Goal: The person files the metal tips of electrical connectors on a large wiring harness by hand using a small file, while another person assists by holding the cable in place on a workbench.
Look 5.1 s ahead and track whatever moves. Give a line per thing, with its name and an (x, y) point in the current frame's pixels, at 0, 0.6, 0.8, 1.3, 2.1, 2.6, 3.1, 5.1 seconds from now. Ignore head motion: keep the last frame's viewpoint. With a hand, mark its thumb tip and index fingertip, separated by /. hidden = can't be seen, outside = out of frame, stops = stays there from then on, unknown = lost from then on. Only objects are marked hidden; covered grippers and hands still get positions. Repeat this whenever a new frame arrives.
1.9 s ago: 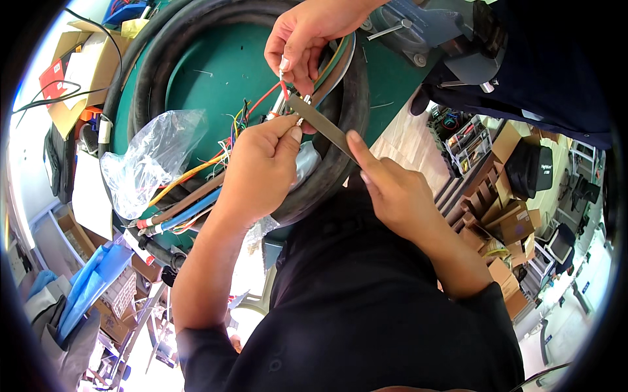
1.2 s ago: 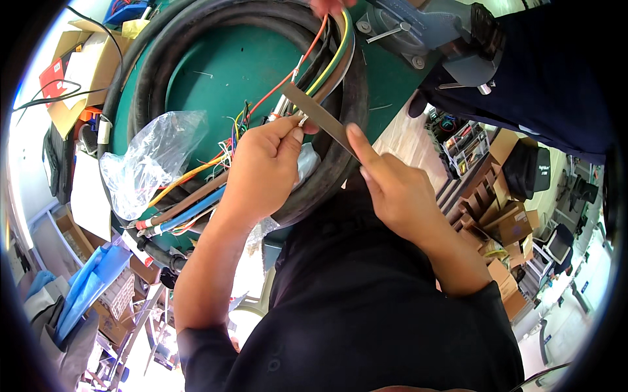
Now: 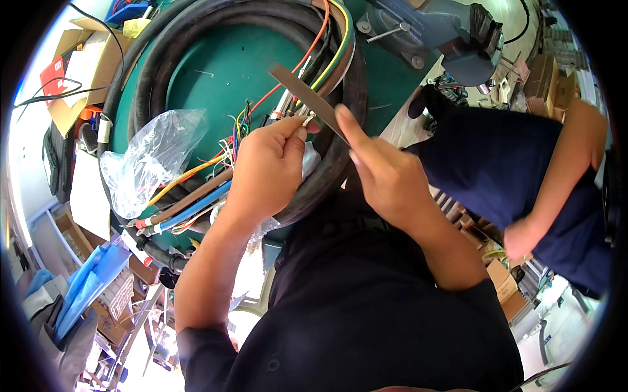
flat metal hand file: (310, 99) (319, 119) (297, 84) (320, 108) (292, 96) (301, 92) (305, 101) (361, 167)
metal connector pin on white wire: (308, 120) (308, 120) (308, 118) (307, 118) (302, 117) (301, 115) (301, 116) (256, 98)
left hand: (302, 132)/(312, 133) (302, 129)/(311, 129) (302, 128)/(310, 128) (303, 129)/(311, 132) (299, 124)/(307, 126) (298, 127)/(305, 127) (296, 128)/(303, 128) (240, 101)/(269, 104)
right hand: (350, 157)/(339, 107) (353, 170)/(341, 126) (340, 145)/(328, 95) (357, 168)/(348, 120) (335, 152)/(321, 104) (334, 148)/(327, 100) (349, 163)/(339, 112) (366, 203)/(375, 175)

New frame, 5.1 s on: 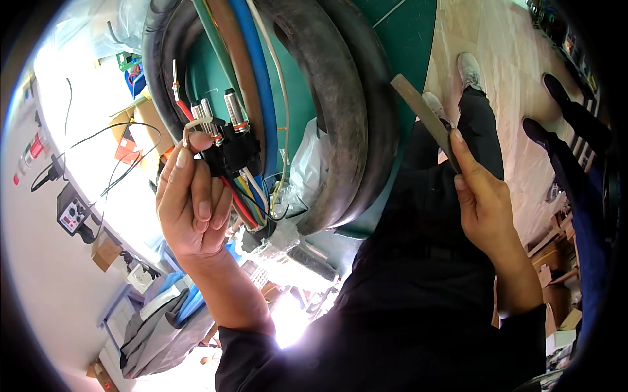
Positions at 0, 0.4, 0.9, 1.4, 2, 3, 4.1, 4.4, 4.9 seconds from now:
flat metal hand file: (430, 120) (410, 125) (236, 103) (225, 101) (249, 106) (261, 113) (257, 112) (220, 101) (237, 110)
metal connector pin on white wire: (186, 137) (204, 138) (230, 112) (241, 114) (235, 117) stops
left hand: (175, 151)/(203, 131) (199, 145)/(231, 131) (228, 130)/(258, 120) (237, 132)/(258, 120) (236, 136)/(253, 126) (234, 138)/(249, 131) (233, 140)/(236, 127) stops
right hand: (456, 177)/(452, 132) (448, 190)/(439, 144) (338, 158)/(253, 105) (319, 140)/(235, 96) (340, 154)/(254, 103) (357, 166)/(265, 114) (357, 177)/(257, 119) (316, 148)/(231, 100) (331, 170)/(243, 115)

